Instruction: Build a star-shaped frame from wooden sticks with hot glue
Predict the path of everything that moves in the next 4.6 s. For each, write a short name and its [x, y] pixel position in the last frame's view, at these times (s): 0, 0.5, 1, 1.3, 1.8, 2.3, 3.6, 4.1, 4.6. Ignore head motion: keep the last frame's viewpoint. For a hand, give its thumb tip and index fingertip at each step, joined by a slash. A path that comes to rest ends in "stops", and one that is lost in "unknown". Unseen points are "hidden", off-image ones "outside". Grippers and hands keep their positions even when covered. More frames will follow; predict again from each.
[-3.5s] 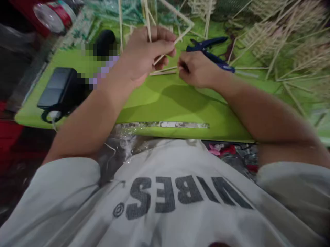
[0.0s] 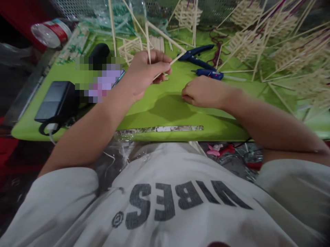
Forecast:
wooden stick triangle: [162, 49] [162, 54] [168, 59] [171, 59] [188, 35] [190, 32] [190, 38] [193, 39] [198, 32]
left hand: [171, 63]/[169, 64] [170, 71]/[168, 69] [172, 78]/[171, 74] [174, 71]/[171, 72] [170, 55]/[165, 60] [168, 44]/[163, 59] [166, 65]/[165, 66] [174, 68]/[168, 68] [176, 72]/[166, 68]
right hand: [185, 96]/[188, 101] [188, 78]/[184, 78] [183, 63]/[185, 73] [187, 59]/[189, 73] [209, 41]/[203, 59] [204, 41]/[206, 61] [209, 42]/[205, 61] [210, 41]/[207, 60] [217, 38]/[210, 57]

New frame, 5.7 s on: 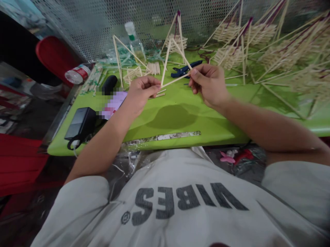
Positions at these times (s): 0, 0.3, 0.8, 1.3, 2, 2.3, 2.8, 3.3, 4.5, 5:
wooden stick triangle: [174, 65] [173, 67] [172, 68] [172, 69] [171, 68] [168, 70] [169, 71] [172, 73] [173, 76] [171, 74]
left hand: [161, 87]/[159, 86] [159, 72]/[159, 84] [164, 79]/[161, 87] [162, 83]/[160, 88] [165, 86]/[161, 86] [165, 88]/[160, 87] [165, 85]/[160, 87] [164, 87]/[161, 88] stops
right hand: [189, 66]/[190, 77] [187, 68]/[190, 79] [187, 68]/[189, 79] [188, 70]/[191, 78] [186, 69]/[188, 79] [183, 70]/[186, 81] [182, 77]/[184, 80] [186, 81]/[182, 84] [185, 77]/[188, 86] [193, 66]/[193, 85]

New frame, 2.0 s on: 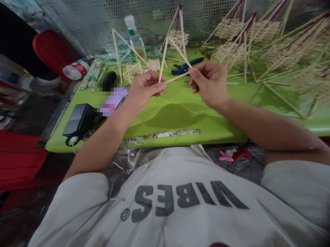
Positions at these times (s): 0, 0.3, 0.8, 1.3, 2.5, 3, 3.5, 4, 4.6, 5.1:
wooden stick triangle: [172, 64] [169, 66] [170, 67] [173, 69] [174, 72] [172, 70] [171, 70] [167, 83] [166, 92] [167, 90]
left hand: [166, 83]/[162, 82] [166, 85]/[161, 84] [166, 82]/[160, 84] [165, 84]/[161, 85] [165, 86]/[162, 86] [165, 85]/[161, 85] [166, 85]/[161, 84] [162, 74]/[160, 74] [159, 72]/[156, 79] [138, 56]/[138, 76]
right hand: [188, 65]/[190, 76] [185, 67]/[188, 78] [183, 73]/[185, 77] [187, 77]/[183, 80] [187, 73]/[189, 83] [195, 62]/[195, 82] [181, 79]/[188, 88] [178, 89]/[186, 98] [175, 97]/[186, 102] [177, 97]/[186, 100]

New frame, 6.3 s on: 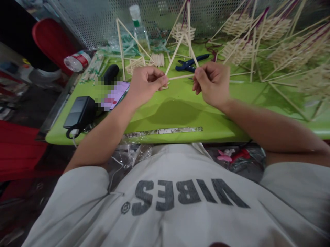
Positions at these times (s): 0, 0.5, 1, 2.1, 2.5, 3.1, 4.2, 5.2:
wooden stick triangle: [183, 62] [183, 62] [183, 61] [184, 58] [199, 38] [176, 86] [174, 96] [176, 105]
stacked wooden stick star: [136, 67] [136, 67] [136, 67] [142, 70] [170, 83] [176, 100] [175, 100] [177, 105]
blue hot glue gun: [205, 77] [205, 77] [205, 77] [205, 77] [205, 77] [205, 77] [205, 77] [204, 69]
left hand: [170, 76]/[165, 81] [170, 74]/[165, 79] [168, 70]/[165, 76] [146, 78]/[141, 76] [162, 91]/[163, 90] [166, 102]/[161, 87] [168, 110]/[171, 90] [168, 111]/[174, 93]
right hand: [195, 67]/[195, 82] [195, 66]/[195, 82] [196, 65]/[195, 82] [196, 63]/[194, 79] [208, 43]/[204, 66] [183, 81]/[191, 91] [186, 99]/[198, 104] [205, 94]/[221, 90]

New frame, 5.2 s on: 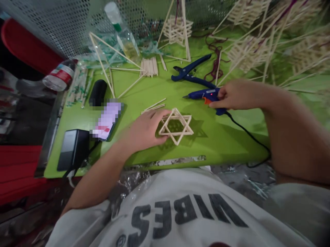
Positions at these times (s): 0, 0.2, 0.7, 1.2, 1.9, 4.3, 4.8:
blue hot glue gun: [206, 95] [210, 80] [217, 48] [216, 53] [210, 77] [210, 96] hidden
left hand: [167, 135]/[172, 113] [167, 136]/[172, 114] [166, 135]/[170, 114] [165, 135]/[166, 116] [161, 134]/[164, 114] [107, 165]/[105, 165] [147, 154]/[145, 140]
right hand: [208, 107]/[226, 105] [216, 95]/[226, 98] [217, 67]/[215, 78] [211, 82]/[206, 79] [201, 94]/[195, 100] [205, 102]/[210, 101] unknown

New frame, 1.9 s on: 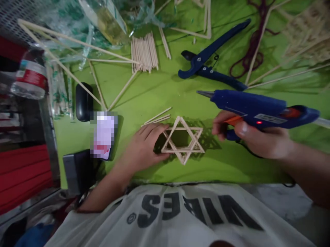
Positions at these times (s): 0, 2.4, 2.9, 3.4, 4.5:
blue hot glue gun: [258, 111] [266, 143] hidden hidden [239, 133]
left hand: [167, 149]/[170, 127] [115, 183]/[113, 180] [154, 170]/[149, 154] [164, 178]/[159, 141] [166, 126]/[168, 126]
right hand: [230, 125]/[216, 124] [242, 168]/[243, 137] unknown

